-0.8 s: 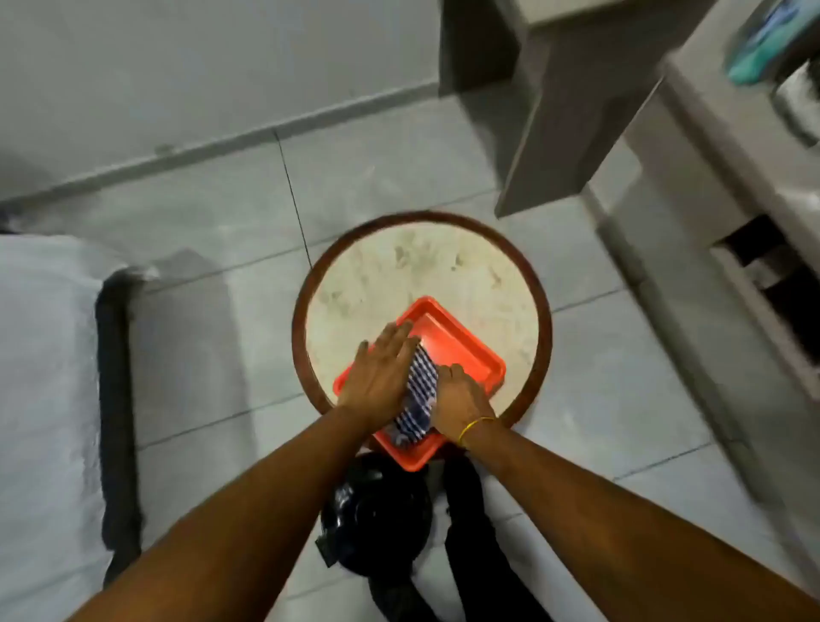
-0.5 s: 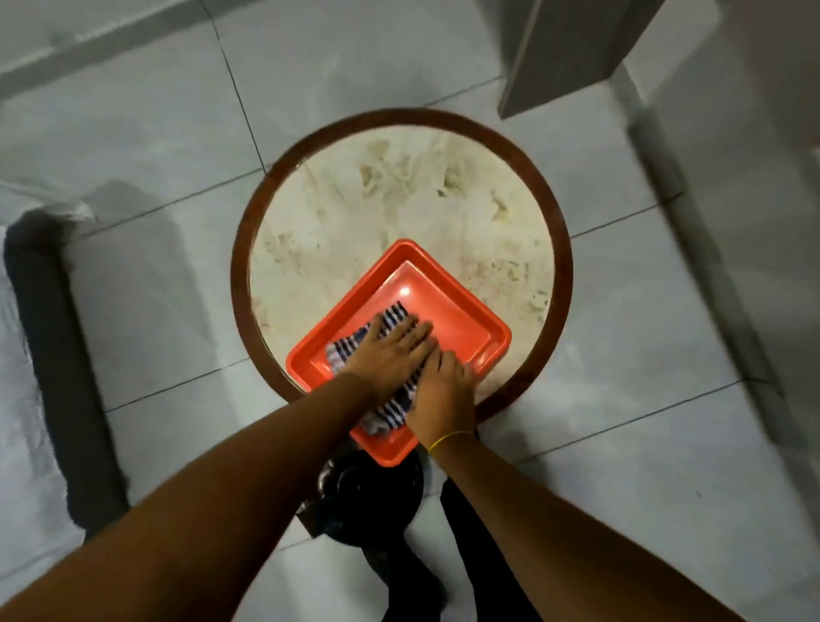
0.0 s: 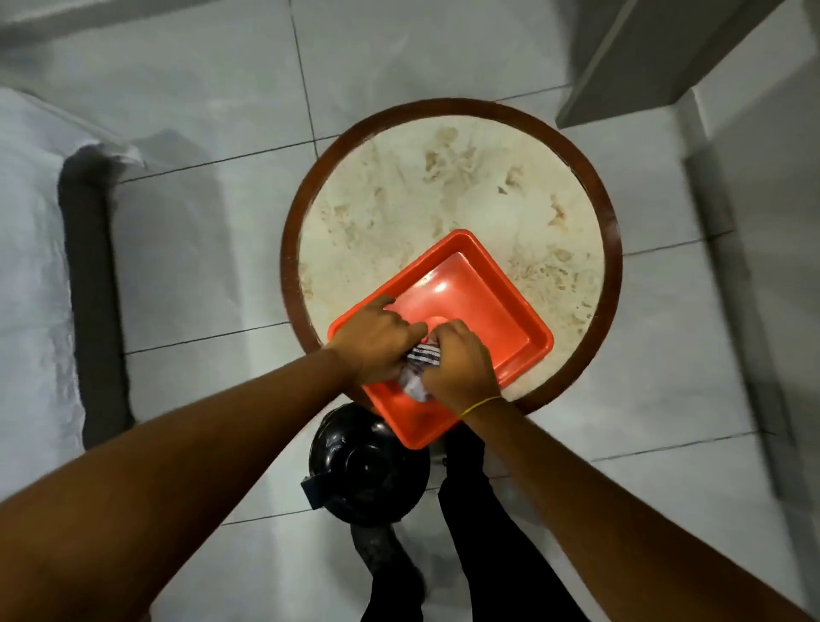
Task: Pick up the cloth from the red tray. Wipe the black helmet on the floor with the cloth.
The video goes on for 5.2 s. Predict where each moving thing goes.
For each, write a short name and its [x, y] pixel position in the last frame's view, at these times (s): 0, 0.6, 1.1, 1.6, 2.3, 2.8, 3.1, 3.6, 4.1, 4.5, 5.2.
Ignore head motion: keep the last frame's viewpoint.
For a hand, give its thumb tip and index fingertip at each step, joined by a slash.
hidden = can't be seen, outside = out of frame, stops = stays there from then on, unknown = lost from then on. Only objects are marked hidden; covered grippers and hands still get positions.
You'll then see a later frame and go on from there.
blue and white checkered cloth: [420, 363] [263, 421] [317, 465] [339, 453] [381, 424] [413, 439] [404, 452] [410, 463] [398, 489] [397, 492] [370, 499]
left hand: [404, 356]/[405, 343] [266, 442]/[259, 413] [298, 481]/[292, 473] [301, 463]/[321, 469] [308, 466]/[318, 483] [314, 464]/[322, 482] [313, 465]/[321, 484] [314, 466]/[321, 483] [313, 466]/[323, 484] [314, 465]/[323, 482] [317, 463]/[328, 469]
right hand: [425, 367]/[434, 357] [302, 429]/[273, 410] [336, 484]/[315, 452] [333, 475]/[315, 455] [370, 429]/[376, 404] [401, 435]/[424, 416] [404, 471]/[379, 443] [398, 481]/[398, 438] [372, 481]/[399, 451] [410, 525]/[375, 525] [362, 515]/[338, 496]

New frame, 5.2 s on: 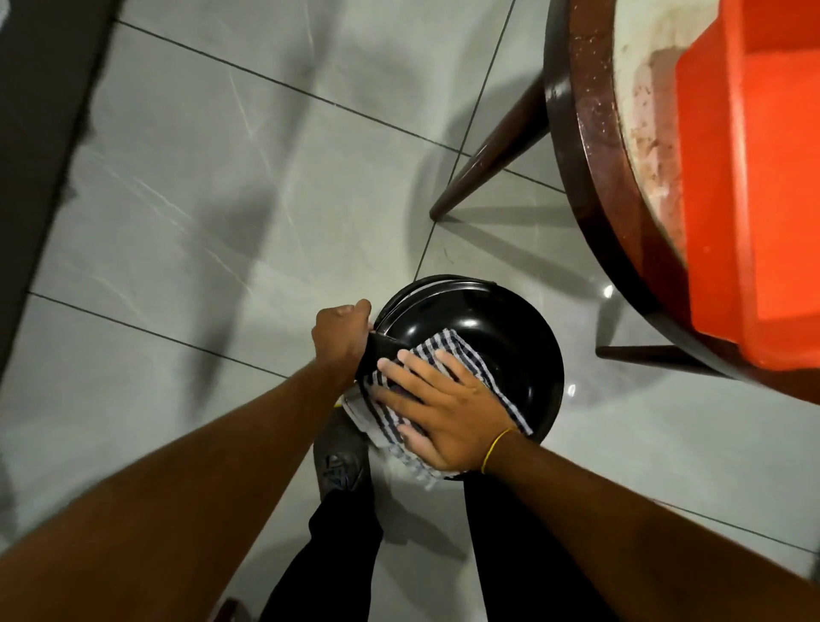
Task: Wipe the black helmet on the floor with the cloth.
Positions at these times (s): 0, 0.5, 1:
blue and white checkered cloth: [429, 404] [418, 354] [419, 380]
left hand: [363, 313]/[375, 329] [340, 293]/[352, 313] [403, 343]/[416, 320]
right hand: [403, 420]/[381, 374] [404, 344]/[437, 293] [443, 355]/[455, 337]

